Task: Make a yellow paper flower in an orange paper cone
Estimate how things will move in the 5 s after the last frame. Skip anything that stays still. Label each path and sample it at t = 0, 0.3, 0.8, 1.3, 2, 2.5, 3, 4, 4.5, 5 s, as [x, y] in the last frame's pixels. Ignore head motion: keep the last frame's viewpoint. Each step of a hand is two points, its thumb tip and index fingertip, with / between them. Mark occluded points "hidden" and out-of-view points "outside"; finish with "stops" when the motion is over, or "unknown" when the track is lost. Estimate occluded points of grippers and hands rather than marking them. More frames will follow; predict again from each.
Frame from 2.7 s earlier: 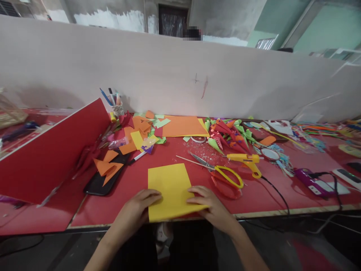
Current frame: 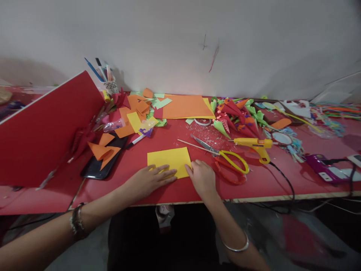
yellow paper sheet: [169, 163] [169, 165] [170, 164] [169, 165] [170, 165] [167, 166] [175, 170] [178, 191] [178, 195] [170, 188]
left hand: [158, 181]/[177, 180] [135, 186]/[159, 184] [130, 186]/[154, 185] [137, 197]/[153, 190] [137, 195]/[153, 188] [149, 190]/[153, 178] [173, 173]/[175, 167] [162, 175]/[162, 178] [167, 175]/[164, 177] [154, 174]/[152, 174]
right hand: [188, 165]/[192, 170] [187, 165]/[192, 170] [161, 195]/[155, 183] [175, 191]/[170, 181] [194, 186]/[189, 177] [180, 183]/[176, 169] [178, 171]/[180, 174] [185, 171]/[186, 174] [181, 173]/[181, 178] [197, 165]/[194, 165]

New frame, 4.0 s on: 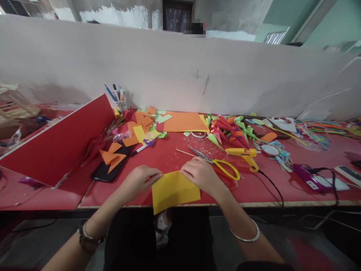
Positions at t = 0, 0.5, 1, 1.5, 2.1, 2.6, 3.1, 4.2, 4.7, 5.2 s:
yellow paper sheet: [175, 190] [174, 193] [168, 187] [171, 188] [166, 184] [168, 197] [171, 201] [184, 197] [182, 197] [187, 191]
left hand: [162, 175]/[162, 179] [165, 175]/[163, 178] [155, 173]/[153, 175] [164, 188]/[165, 180] [168, 189]/[162, 195] [178, 213]/[163, 213] [179, 214]/[158, 219] [165, 164]/[159, 177] [166, 166]/[150, 179] [163, 167]/[157, 176]
right hand: [181, 172]/[182, 176] [177, 175]/[178, 179] [191, 169]/[189, 168] [180, 175]/[180, 179] [163, 209]/[169, 191] [161, 212]/[165, 200] [171, 207]/[165, 201] [192, 177]/[194, 186] [193, 174]/[194, 184] [198, 171]/[197, 180]

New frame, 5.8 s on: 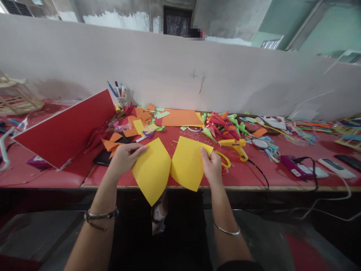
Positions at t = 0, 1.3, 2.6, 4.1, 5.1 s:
yellow paper sheet: [189, 163] [204, 145] [177, 167] stops
yellow rectangular half sheet: [152, 170] [136, 137] [149, 135] stops
left hand: [147, 149]/[144, 157] [135, 144]/[135, 144] [171, 179]/[174, 160] [170, 181]/[172, 161] [168, 184]/[175, 168]
right hand: [200, 150]/[198, 156] [208, 152]/[206, 147] [177, 164]/[179, 167] [177, 161]/[179, 163] [177, 161]/[179, 162]

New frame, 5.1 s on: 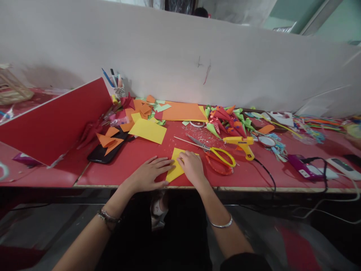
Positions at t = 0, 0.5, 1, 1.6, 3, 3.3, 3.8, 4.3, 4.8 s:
left hand: [168, 184]/[176, 166] [166, 184]/[176, 166] [164, 186]/[176, 166] [166, 186]/[176, 166] [179, 188]/[179, 183] [165, 182]/[173, 176] [169, 173]/[166, 174] [166, 171]/[159, 175] [163, 169]/[160, 168]
right hand: [179, 158]/[180, 160] [176, 179]/[170, 175] [189, 179]/[184, 172] [201, 170]/[196, 164] [187, 184]/[183, 183] [186, 181]/[178, 174] [181, 172]/[181, 172] [183, 169]/[185, 170] [183, 168]/[187, 173]

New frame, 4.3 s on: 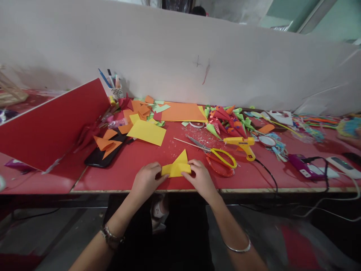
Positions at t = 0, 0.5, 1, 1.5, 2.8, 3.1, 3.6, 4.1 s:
yellow paper sheet: [178, 166] [177, 166] [178, 166] [179, 164] [170, 163] [174, 167] stops
left hand: [167, 174]/[159, 179] [163, 172]/[160, 171] [156, 180]/[174, 177] [148, 182]/[165, 179] [165, 170]/[169, 167] [170, 169]/[173, 165] [172, 164]/[174, 156] [171, 165]/[175, 158]
right hand: [183, 171]/[186, 173] [183, 170]/[188, 175] [183, 170]/[186, 173] [174, 184]/[166, 178] [180, 166]/[175, 169] [185, 157]/[178, 162] [184, 156]/[182, 155] [186, 160]/[182, 159]

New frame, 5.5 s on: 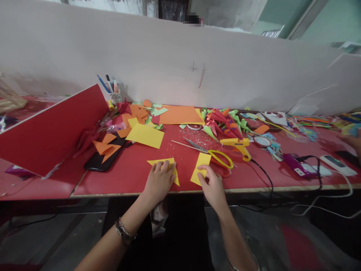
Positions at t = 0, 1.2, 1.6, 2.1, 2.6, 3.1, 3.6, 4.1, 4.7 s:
yellow paper sheet: [167, 166] [169, 163] [175, 179] [174, 179] [173, 171] stops
small yellow paper strip: [201, 168] [140, 119] stops
left hand: [173, 174]/[176, 163] [163, 159]/[166, 139] [163, 195]/[175, 178] [160, 186]/[167, 180] [162, 174]/[159, 178] [161, 172]/[156, 177] [158, 172]/[156, 176] [156, 178]/[169, 168] [153, 178]/[168, 167]
right hand: [198, 174]/[196, 170] [181, 170]/[174, 162] [183, 173]/[178, 173] [185, 186]/[180, 182] [185, 174]/[186, 180] [184, 171]/[188, 178] [183, 170]/[188, 177] [183, 170]/[188, 177] [153, 193]/[152, 179]

